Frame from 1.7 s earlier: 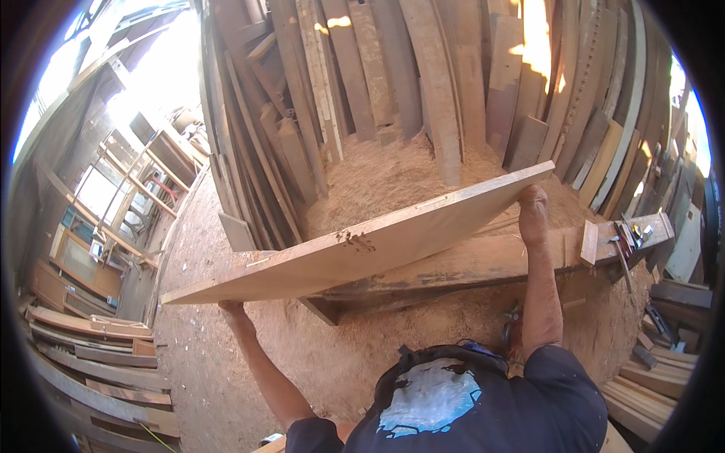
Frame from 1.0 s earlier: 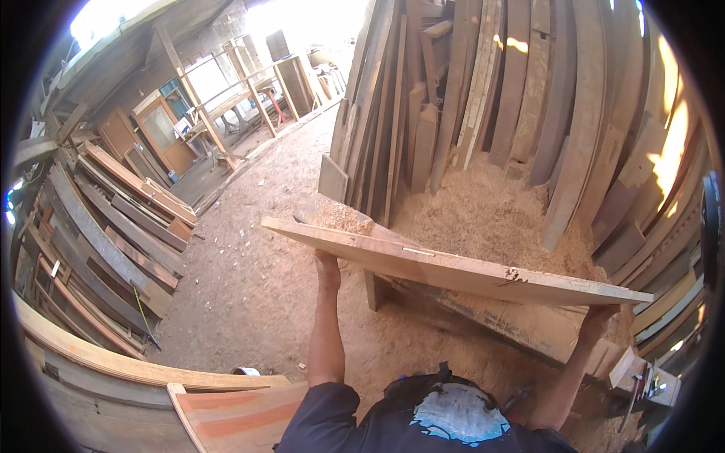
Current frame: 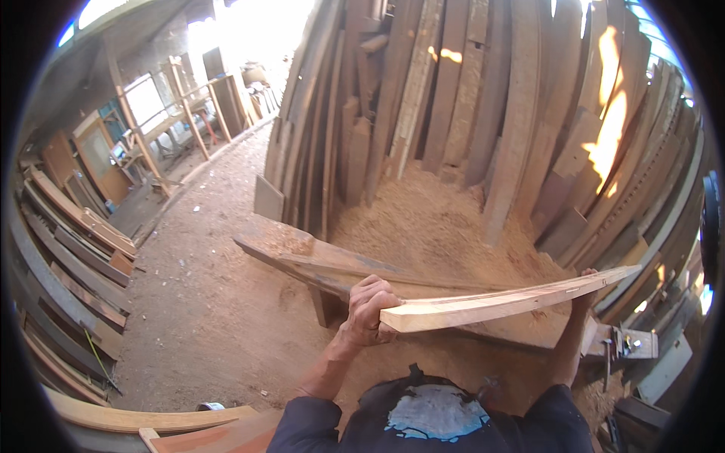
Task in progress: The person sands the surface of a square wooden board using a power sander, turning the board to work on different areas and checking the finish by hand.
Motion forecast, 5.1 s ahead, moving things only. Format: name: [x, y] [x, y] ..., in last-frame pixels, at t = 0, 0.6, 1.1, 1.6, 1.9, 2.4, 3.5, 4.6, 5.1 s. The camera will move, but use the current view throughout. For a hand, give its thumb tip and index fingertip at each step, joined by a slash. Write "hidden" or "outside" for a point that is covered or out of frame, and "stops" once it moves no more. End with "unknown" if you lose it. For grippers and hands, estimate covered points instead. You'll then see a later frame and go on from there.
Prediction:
square pale wooden board: [504, 304] [496, 329] [480, 328] [460, 313] [462, 309] [465, 323] [469, 319] [451, 345] [469, 356]
left hand: [412, 319]/[398, 305] [413, 330]/[390, 310] [389, 331]/[356, 305] [379, 316]/[366, 312] [386, 318]/[370, 304] [371, 318]/[357, 312] [383, 341]/[377, 338] [351, 311]/[379, 310] [358, 335]/[377, 329]
right hand: [596, 277]/[593, 269] [595, 307]/[589, 295] [595, 296]/[587, 284] [624, 285]/[627, 260] [622, 270]/[606, 259] [625, 278]/[612, 274] [619, 270]/[608, 268] [620, 315]/[613, 310] [637, 340]/[637, 320]

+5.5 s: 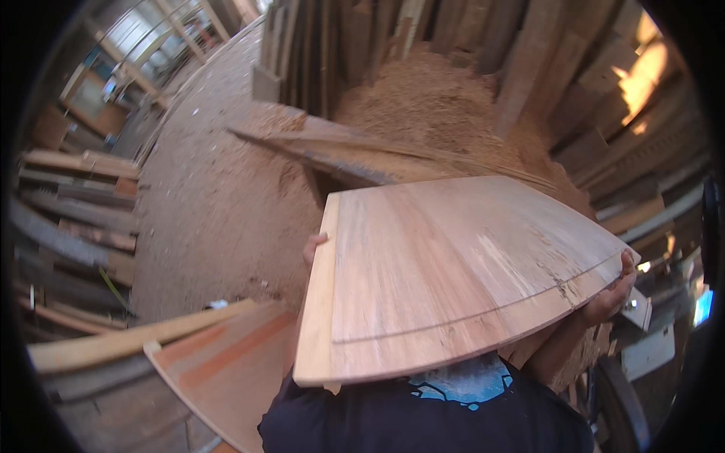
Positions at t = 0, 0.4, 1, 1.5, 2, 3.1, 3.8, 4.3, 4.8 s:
square pale wooden board: [453, 263] [438, 253] [440, 236] [433, 240] [425, 263] [403, 262] [399, 248] [398, 258] [372, 212]
long thin wooden strip: [413, 152] [413, 152] [413, 152] [413, 152] [413, 152] [413, 152] [413, 152] [401, 135] [368, 166]
left hand: [317, 231]/[344, 224] [295, 248]/[338, 221] [300, 249]/[343, 215] [293, 259]/[342, 231] [318, 265]/[346, 245] [322, 328]/[329, 325] [324, 330]/[333, 332] [331, 343]/[342, 348] [323, 305]/[335, 305]
right hand: [631, 279]/[626, 251] [628, 237]/[617, 221] [638, 230]/[628, 215] [639, 223]/[631, 211] [639, 293]/[629, 274] [522, 310]/[511, 301] [517, 237]/[523, 237] [482, 156]/[486, 144] [474, 231]/[482, 220]

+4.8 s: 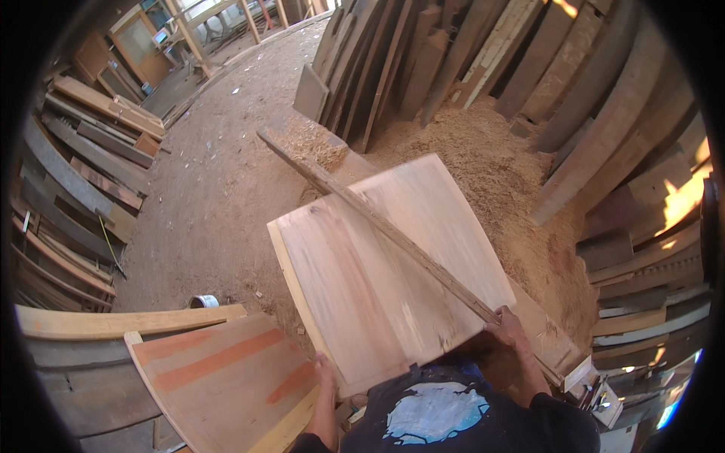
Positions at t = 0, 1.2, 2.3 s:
square pale wooden board: [391, 272] [422, 215] [428, 216]
long thin wooden strip: [406, 243] [427, 283] [444, 277]
left hand: [317, 353]/[329, 353] [388, 291]/[408, 284] [387, 291]/[397, 289]
right hand: [487, 326]/[498, 316] [498, 287]/[499, 292] [503, 275]/[505, 279]

